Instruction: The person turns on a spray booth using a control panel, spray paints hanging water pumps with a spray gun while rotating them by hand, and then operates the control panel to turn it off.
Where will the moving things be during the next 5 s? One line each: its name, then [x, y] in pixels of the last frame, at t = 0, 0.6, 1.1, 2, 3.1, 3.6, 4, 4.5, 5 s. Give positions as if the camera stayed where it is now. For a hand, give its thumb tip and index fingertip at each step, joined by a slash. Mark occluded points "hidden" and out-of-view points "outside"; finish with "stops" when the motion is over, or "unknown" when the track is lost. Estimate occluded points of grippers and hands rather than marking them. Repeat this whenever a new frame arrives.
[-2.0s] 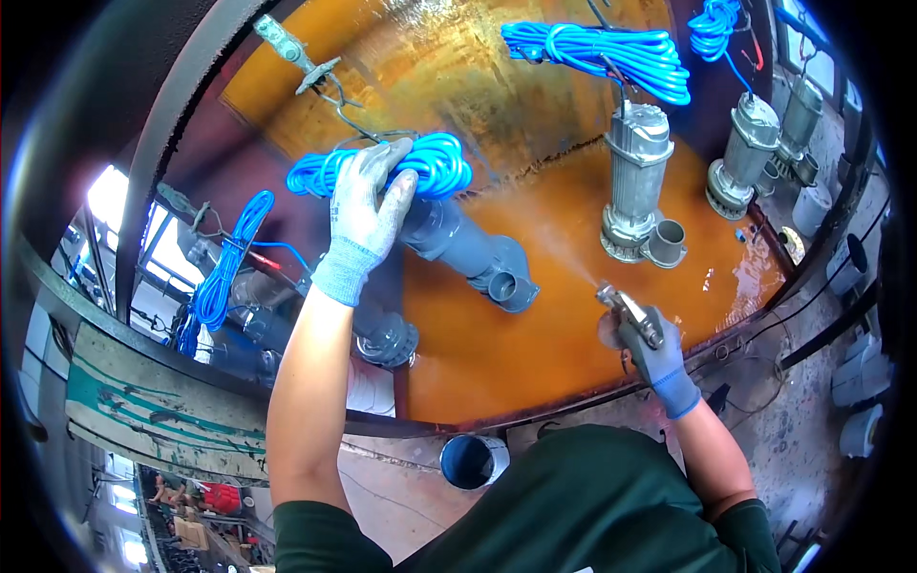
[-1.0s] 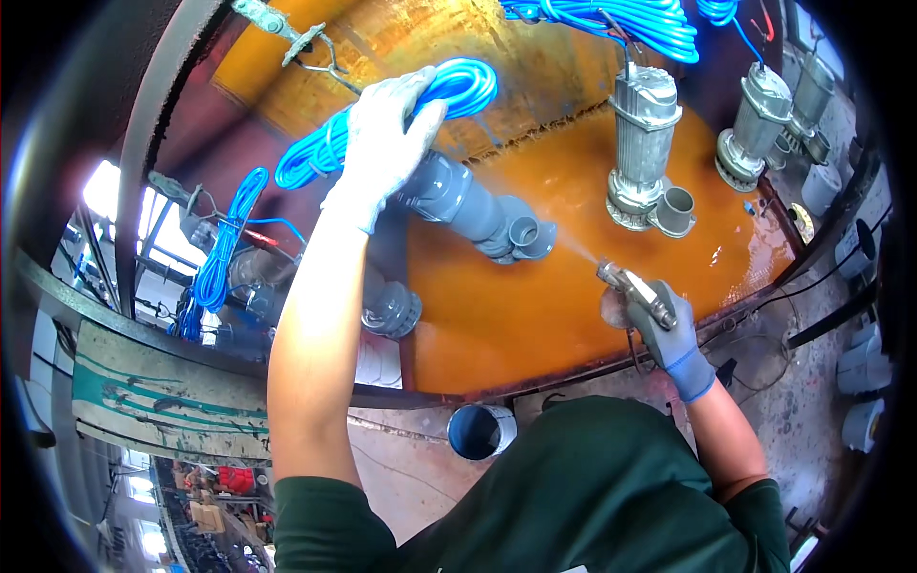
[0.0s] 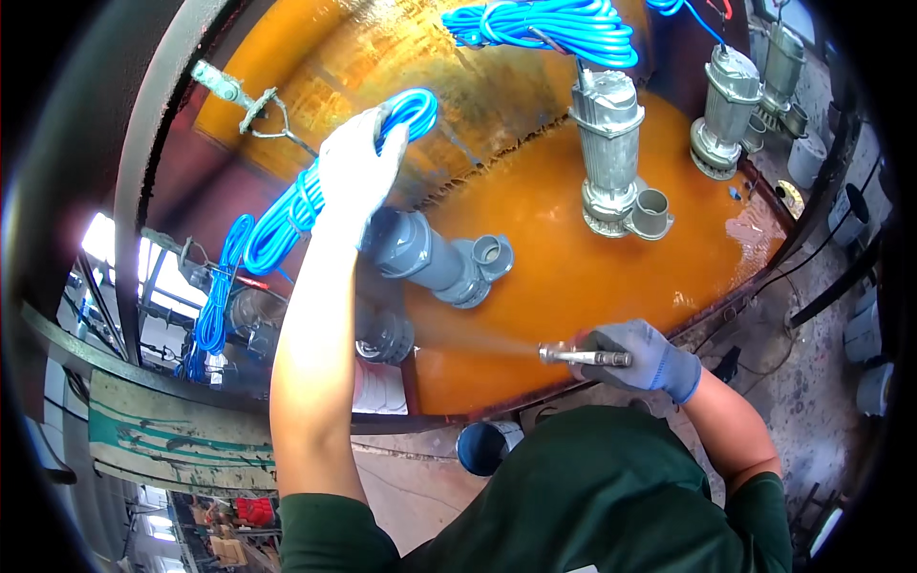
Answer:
metal spray gun: [585, 357] [646, 352] [710, 420] [715, 392] hidden hidden hidden [713, 424] [734, 426]
grey water pump with blue cable: [430, 258] [454, 233] [463, 222] [446, 234] [456, 245] stops
left hand: [404, 131]/[386, 108] [333, 196]/[332, 180] [280, 247]/[296, 228] [290, 240]/[300, 220] [555, 518]/[557, 515] [542, 494]/[544, 487] [536, 497]/[537, 498] [534, 477]/[536, 483] [542, 471]/[542, 471]
right hand: [589, 361]/[590, 346] [645, 365]/[650, 352] [708, 430]/[715, 425] [711, 406]/[716, 390] [701, 398]/[716, 389] [693, 398]/[707, 390] [694, 404]/[707, 398] [708, 436]/[718, 434] [727, 434]/[731, 429]

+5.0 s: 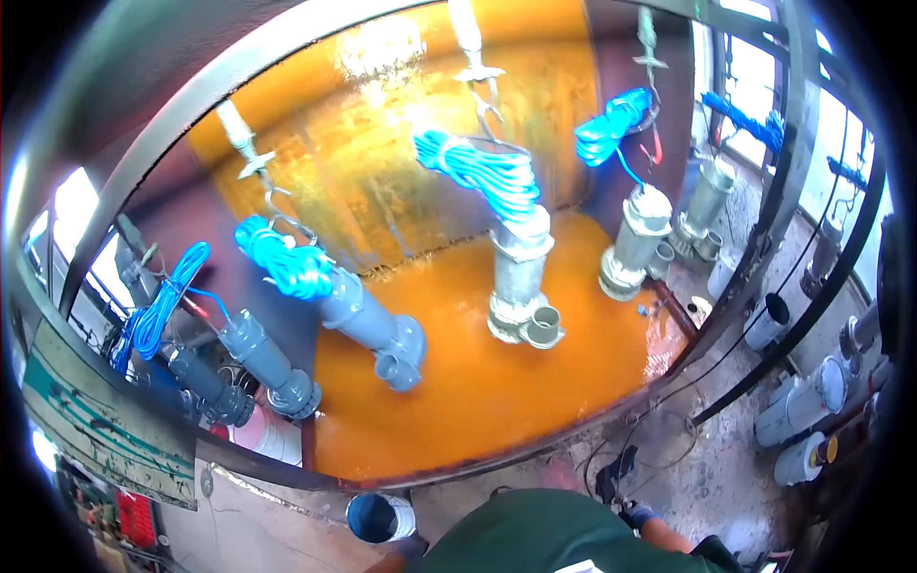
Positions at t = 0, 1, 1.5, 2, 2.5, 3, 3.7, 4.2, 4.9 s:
metal spray gun: [625, 509] [618, 453] [585, 418] [607, 400] [597, 387] [588, 395] [597, 390] [602, 383] [590, 388]
silver water pump with blue cable: [520, 276] [516, 271] [501, 276] [504, 277] [486, 271] [474, 278] [470, 272] [471, 260] [470, 270]
left hand: [430, 539]/[430, 540] [528, 363]/[525, 335] [474, 320]/[461, 291] [488, 223]/[482, 218] [457, 223]/[463, 210] [445, 211]/[440, 209] [455, 198]/[462, 202] [462, 185]/[464, 184] [466, 207]/[464, 198]
right hand: [617, 515]/[622, 511] [615, 465]/[621, 456] [583, 425]/[589, 419] [599, 408]/[603, 408] [595, 395]/[601, 395] [590, 398]/[596, 400] [594, 399]/[599, 399] [599, 389]/[600, 392] [585, 396]/[589, 400]

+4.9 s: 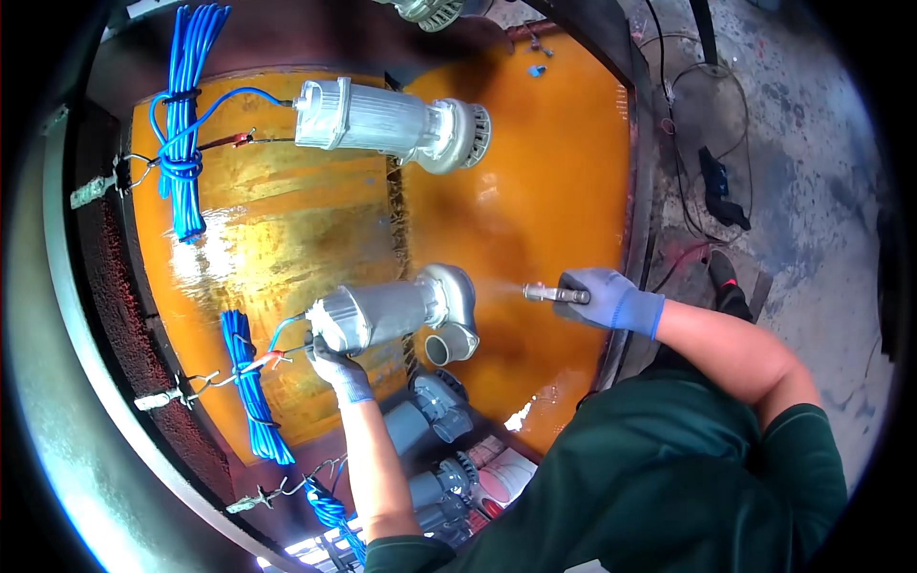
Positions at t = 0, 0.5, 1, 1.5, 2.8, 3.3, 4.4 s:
metal spray gun: [555, 294] [555, 303] [553, 256] [572, 286] [588, 245] [592, 282] [577, 295]
left hand: [314, 337]/[308, 328] [316, 347]/[308, 326] [297, 369]/[311, 357] [311, 359]/[315, 348] [307, 320]/[320, 309] [292, 338]/[306, 333] [298, 332]/[306, 312]
right hand: [557, 313]/[569, 301] [559, 309]/[569, 295] [555, 280]/[569, 266] [574, 308]/[582, 292] [584, 264]/[594, 266] [598, 291]/[599, 277] [584, 316]/[593, 300]

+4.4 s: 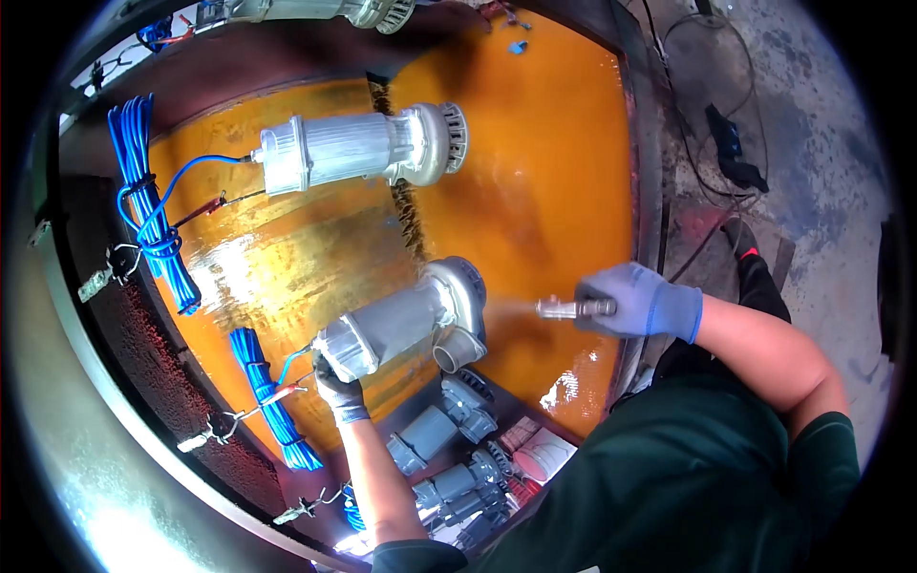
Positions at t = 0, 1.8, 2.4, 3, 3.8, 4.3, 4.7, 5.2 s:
metal spray gun: [575, 308] [600, 272] [587, 269] [597, 275] [562, 326] [490, 407] [471, 397] [500, 347]
silver water pump with blue cable: [401, 322] [375, 347] [375, 357] [386, 348] [411, 321] [418, 302] [411, 304] [402, 320]
left hand: [317, 355]/[323, 336] [297, 385]/[308, 367] [349, 394]/[334, 372] [356, 372]/[330, 356] [340, 368]/[339, 352] [349, 327]/[342, 319] [344, 323]/[334, 321] [349, 326]/[337, 340]
right hand: [583, 330]/[593, 311] [593, 280]/[588, 287] [587, 277]/[591, 290] [592, 283]/[598, 293] [574, 341]/[577, 317] [498, 418]/[495, 396] [482, 413]/[481, 390] [516, 375]/[513, 356]

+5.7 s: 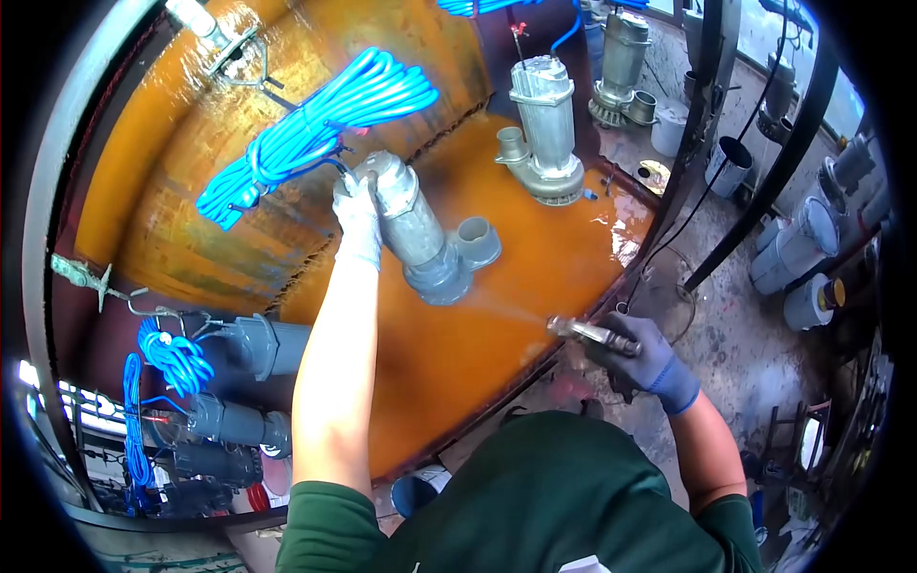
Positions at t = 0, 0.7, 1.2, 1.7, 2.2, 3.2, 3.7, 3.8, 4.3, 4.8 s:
metal spray gun: [593, 335] [615, 336] [608, 344] [576, 345] [546, 294] [441, 268] [469, 279] [474, 273] [592, 330] [579, 351]
silver water pump with blue cable: [415, 232] [410, 227] [412, 226] [421, 231] [427, 224] [436, 218] [427, 222] [426, 222] [440, 220] [435, 228]
left hand: [371, 172]/[354, 172] [352, 164]/[347, 168] [363, 177]/[368, 160] [367, 176]/[376, 166] [372, 169]/[371, 175] [398, 157]/[387, 169] [395, 153]/[399, 180] [394, 151]/[396, 171] [397, 156]/[396, 164] [381, 163]/[383, 170]
right hand: [598, 347]/[606, 333] [616, 351]/[627, 341] [611, 363]/[621, 351] [580, 361]/[586, 343] [549, 318]/[561, 303] [448, 291]/[468, 254] [475, 294]/[501, 266] [482, 294]/[508, 267] [596, 343]/[595, 337] [585, 364]/[593, 353]

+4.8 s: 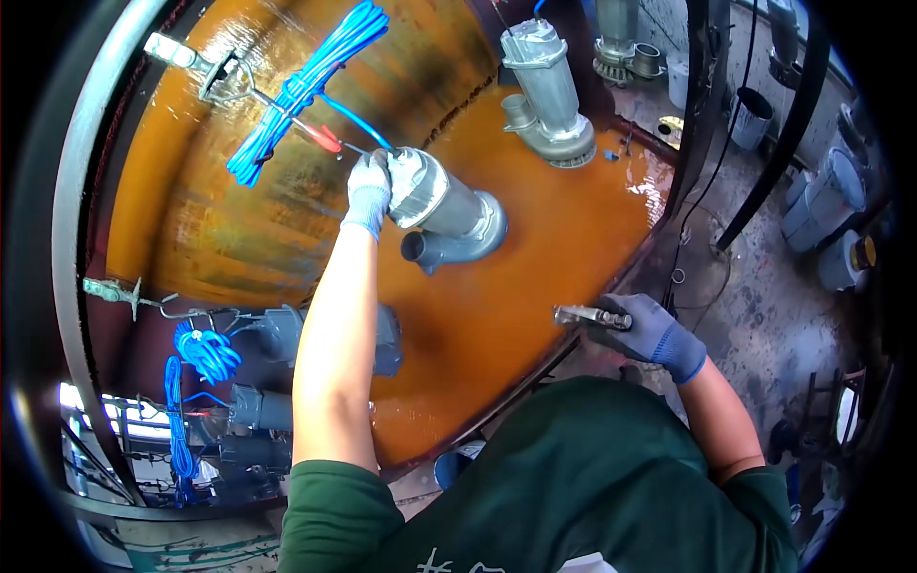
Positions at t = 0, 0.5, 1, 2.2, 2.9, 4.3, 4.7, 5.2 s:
metal spray gun: [592, 317] [598, 269] [599, 253] [585, 262] [575, 275] [538, 204] [585, 220] [597, 205]
silver water pump with blue cable: [443, 208] [437, 207] [437, 209] [426, 218] [423, 223] [422, 213] [403, 202] [409, 208]
left hand: [380, 152]/[384, 158] [374, 150]/[374, 160] [377, 155]/[377, 164] [359, 174]/[363, 169] [344, 196]/[338, 182] [353, 181]/[350, 169] [375, 212]/[361, 191] [374, 107]/[323, 67]
right hand: [598, 329]/[607, 317] [600, 289]/[613, 276] [597, 276]/[610, 264] [589, 286]/[600, 268] [579, 291]/[592, 278] [546, 219]/[558, 201] [587, 239]/[594, 235] [605, 225]/[613, 224]

